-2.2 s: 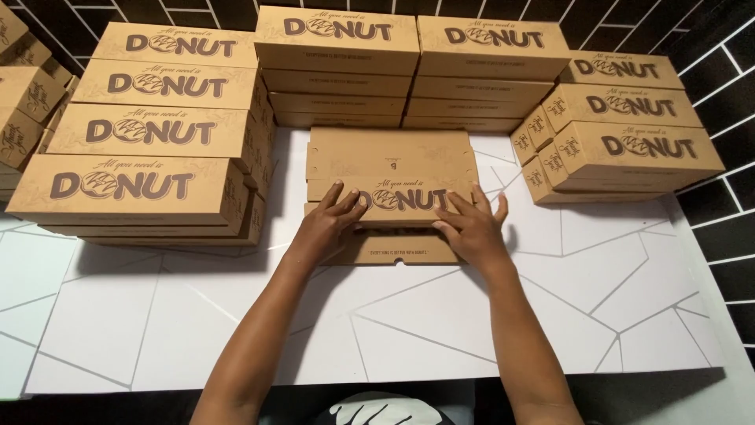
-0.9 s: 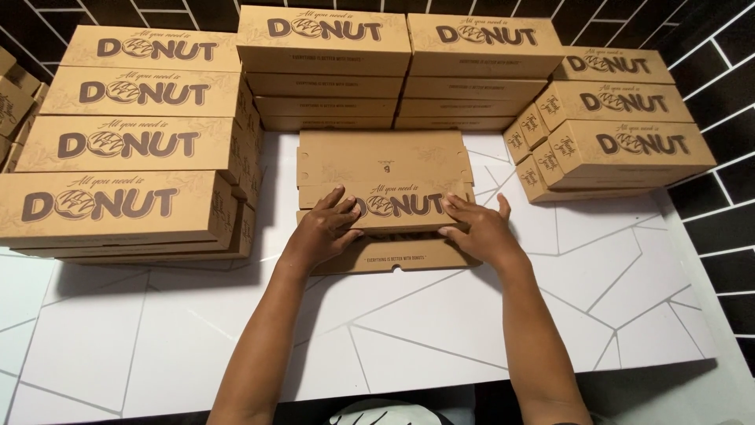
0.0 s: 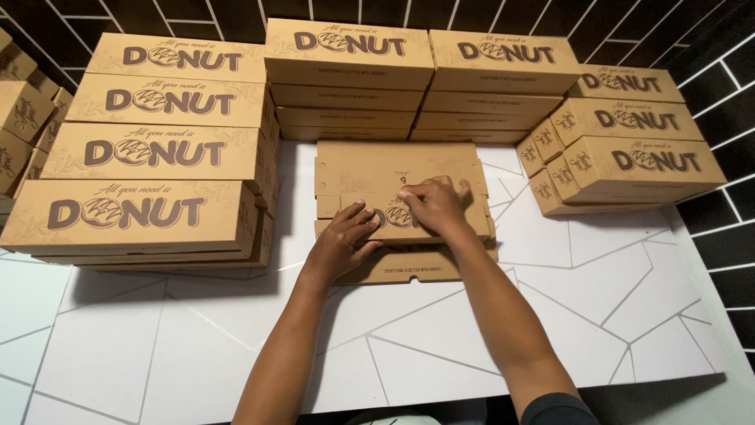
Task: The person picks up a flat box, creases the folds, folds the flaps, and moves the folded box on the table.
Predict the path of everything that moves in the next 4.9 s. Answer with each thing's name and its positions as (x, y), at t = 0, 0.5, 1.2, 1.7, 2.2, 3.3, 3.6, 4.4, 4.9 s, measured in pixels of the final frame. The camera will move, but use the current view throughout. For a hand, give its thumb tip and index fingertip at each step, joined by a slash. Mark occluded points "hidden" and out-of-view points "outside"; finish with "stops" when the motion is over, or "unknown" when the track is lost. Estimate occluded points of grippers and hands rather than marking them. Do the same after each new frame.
brown cardboard donut box: (419, 218) (418, 215) (422, 208) (433, 202) (433, 198) stops
left hand: (377, 243)/(378, 223) (378, 238)/(376, 218) (373, 248)/(378, 221) (379, 253)/(386, 220) (379, 253)/(381, 215) (368, 225)/(370, 217) (367, 224)/(370, 216) (369, 224)/(372, 218) (375, 230)/(377, 222)
right hand: (404, 195)/(400, 196) (451, 229)/(454, 206) (460, 209)/(465, 200) (432, 223)/(480, 210) (427, 229)/(464, 220) (393, 215)/(391, 217) (389, 213)/(387, 212) (389, 213)/(389, 212) (385, 212)/(392, 223)

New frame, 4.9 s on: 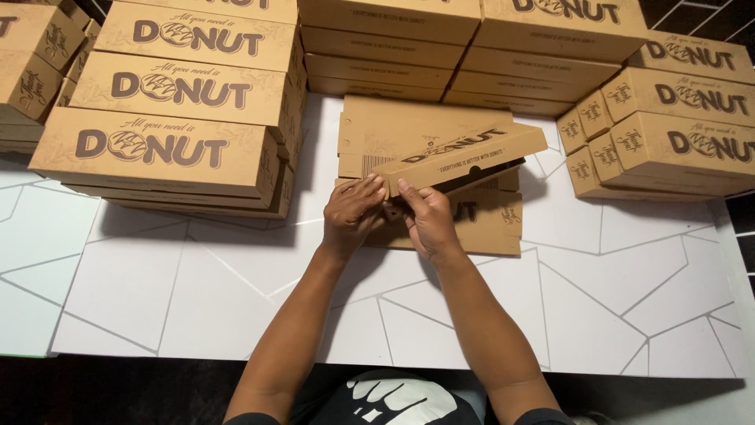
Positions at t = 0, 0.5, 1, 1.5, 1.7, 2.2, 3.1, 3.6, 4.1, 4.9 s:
brown cardboard donut box: (454, 166) (450, 173) (447, 176) (441, 180) (440, 179) (438, 185) (437, 189) stops
left hand: (386, 200)/(388, 192) (385, 194)/(379, 185) (377, 190)/(369, 170) (365, 178)/(368, 167) (364, 174)/(364, 164) (363, 172)/(369, 159) (364, 162)/(369, 153) (360, 157)/(364, 154) (352, 168)/(363, 147) (354, 164)/(359, 150)
right hand: (398, 182)/(404, 194) (396, 172)/(398, 190) (386, 177)/(390, 181) (391, 170)/(389, 170) (388, 168)/(388, 174) (388, 167)/(387, 176) (400, 166)/(397, 176) (422, 163)/(425, 180) (420, 164)/(419, 180) (417, 166)/(416, 180)

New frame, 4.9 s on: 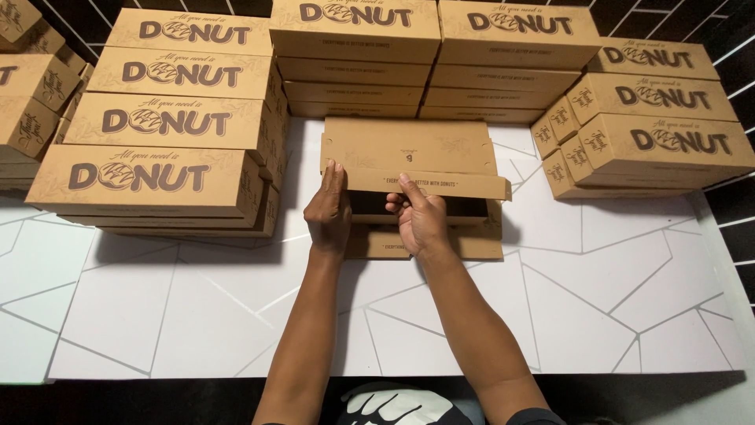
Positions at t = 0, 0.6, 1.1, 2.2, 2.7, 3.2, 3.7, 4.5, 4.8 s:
brown cardboard donut box: (415, 198) (413, 198) (412, 199) (414, 199) (410, 197) (412, 196) (420, 201) (409, 200) (393, 198)
left hand: (340, 179)/(343, 166) (331, 190)/(328, 164) (331, 194)/(329, 160) (337, 177)/(341, 162) (333, 175)/(338, 160) (338, 176)/(343, 162) (347, 182)/(353, 174) (330, 182)/(339, 168) (314, 172)/(322, 157)
right hand: (400, 177)/(400, 190) (398, 178)/(398, 191) (398, 179)/(398, 191) (400, 178)/(399, 191) (407, 175)/(405, 190) (402, 175)/(401, 189) (376, 182)/(377, 190) (409, 178)/(408, 193) (445, 180)/(442, 195)

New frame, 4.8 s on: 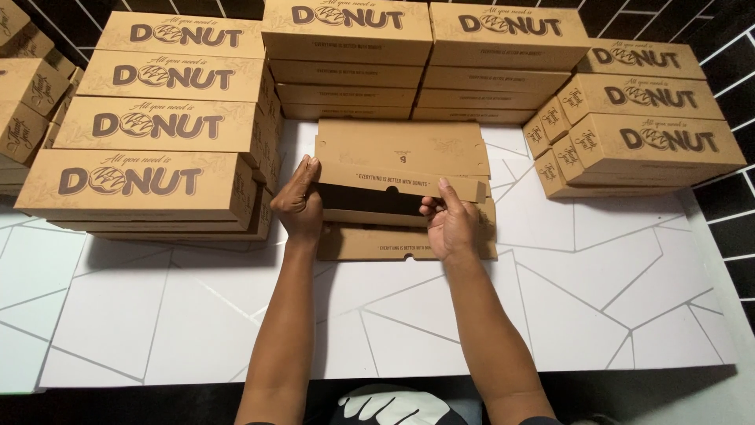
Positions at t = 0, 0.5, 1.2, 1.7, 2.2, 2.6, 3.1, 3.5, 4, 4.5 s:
brown cardboard donut box: (389, 198) (394, 193) (378, 183) (373, 186) (369, 185) (366, 182) (362, 184) (363, 180) (367, 187) (368, 176)
left hand: (309, 174)/(318, 159) (317, 172)/(323, 149) (398, 171)/(400, 183) (397, 170)/(399, 180) (456, 208)/(445, 211) (440, 215)/(437, 222) (435, 223)/(430, 232) (424, 214)/(425, 222) (438, 218)/(434, 228) (443, 208)/(436, 216)
right hand: (440, 180)/(438, 195) (443, 184)/(440, 197) (423, 205)/(426, 202) (442, 218)/(457, 190) (450, 206)/(441, 205) (453, 216)/(445, 194) (453, 218)/(441, 202) (444, 216)/(443, 202) (456, 209)/(455, 199) (464, 204)/(462, 196)

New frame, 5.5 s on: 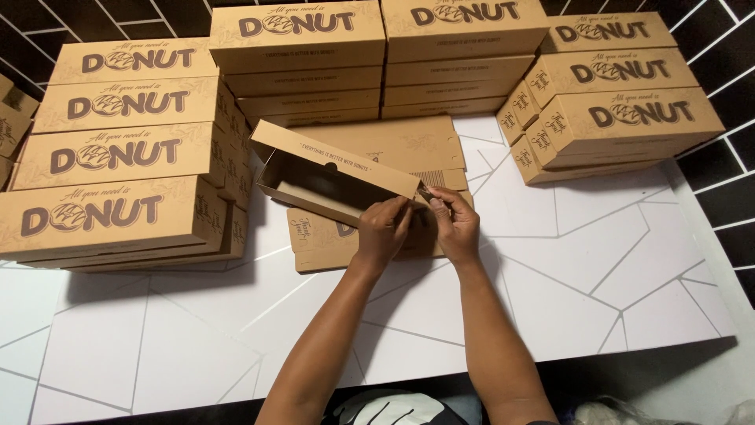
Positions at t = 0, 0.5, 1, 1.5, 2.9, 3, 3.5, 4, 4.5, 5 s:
brown cardboard donut box: (339, 178) (338, 179) (338, 180) (339, 182) (340, 180) (340, 177) (342, 169) (375, 197) (378, 197) (387, 201)
left hand: (410, 204)/(410, 201) (410, 206)/(410, 204) (411, 204)/(414, 204) (417, 205)/(418, 206) (415, 207)/(416, 209) (414, 208)/(416, 210) (416, 202)/(411, 206) (388, 219)/(395, 209) (296, 187)/(295, 159) (295, 201)/(307, 168)
right hand: (434, 199)/(429, 191) (433, 199)/(428, 193) (431, 200)/(426, 193) (431, 201)/(426, 195) (422, 212)/(427, 179) (422, 211)/(423, 182) (412, 211)/(420, 184) (461, 196)/(465, 175) (462, 195)/(462, 164) (476, 194)/(471, 161)

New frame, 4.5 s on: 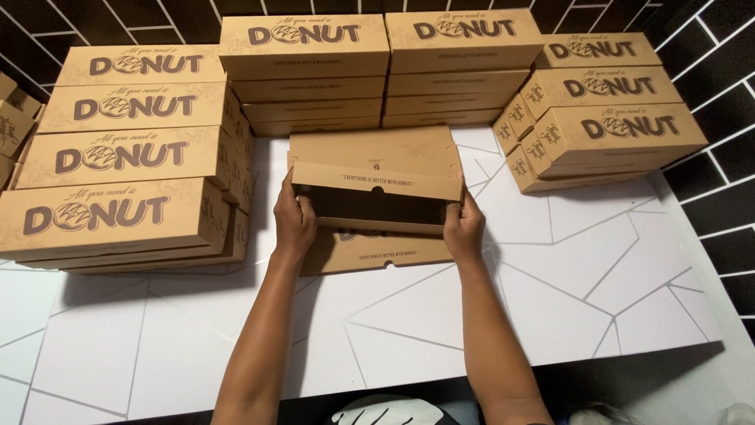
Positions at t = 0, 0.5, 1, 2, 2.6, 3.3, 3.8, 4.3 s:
brown cardboard donut box: (376, 201) (385, 206) (388, 205) (390, 212) (401, 211) (400, 207) (400, 209) (394, 204)
left hand: (296, 190)/(295, 163) (294, 204)/(307, 172) (307, 229)/(319, 192) (335, 243)/(336, 215) (342, 248)/(345, 230) (339, 245)/(346, 226) (344, 247)/(347, 229) (329, 210)/(322, 193)
right hand: (457, 200)/(458, 170) (471, 199)/(466, 167) (469, 224)/(461, 179) (452, 234)/(449, 210) (354, 243)/(354, 241) (360, 239)/(361, 235) (445, 225)/(448, 220) (451, 224)/(445, 192)

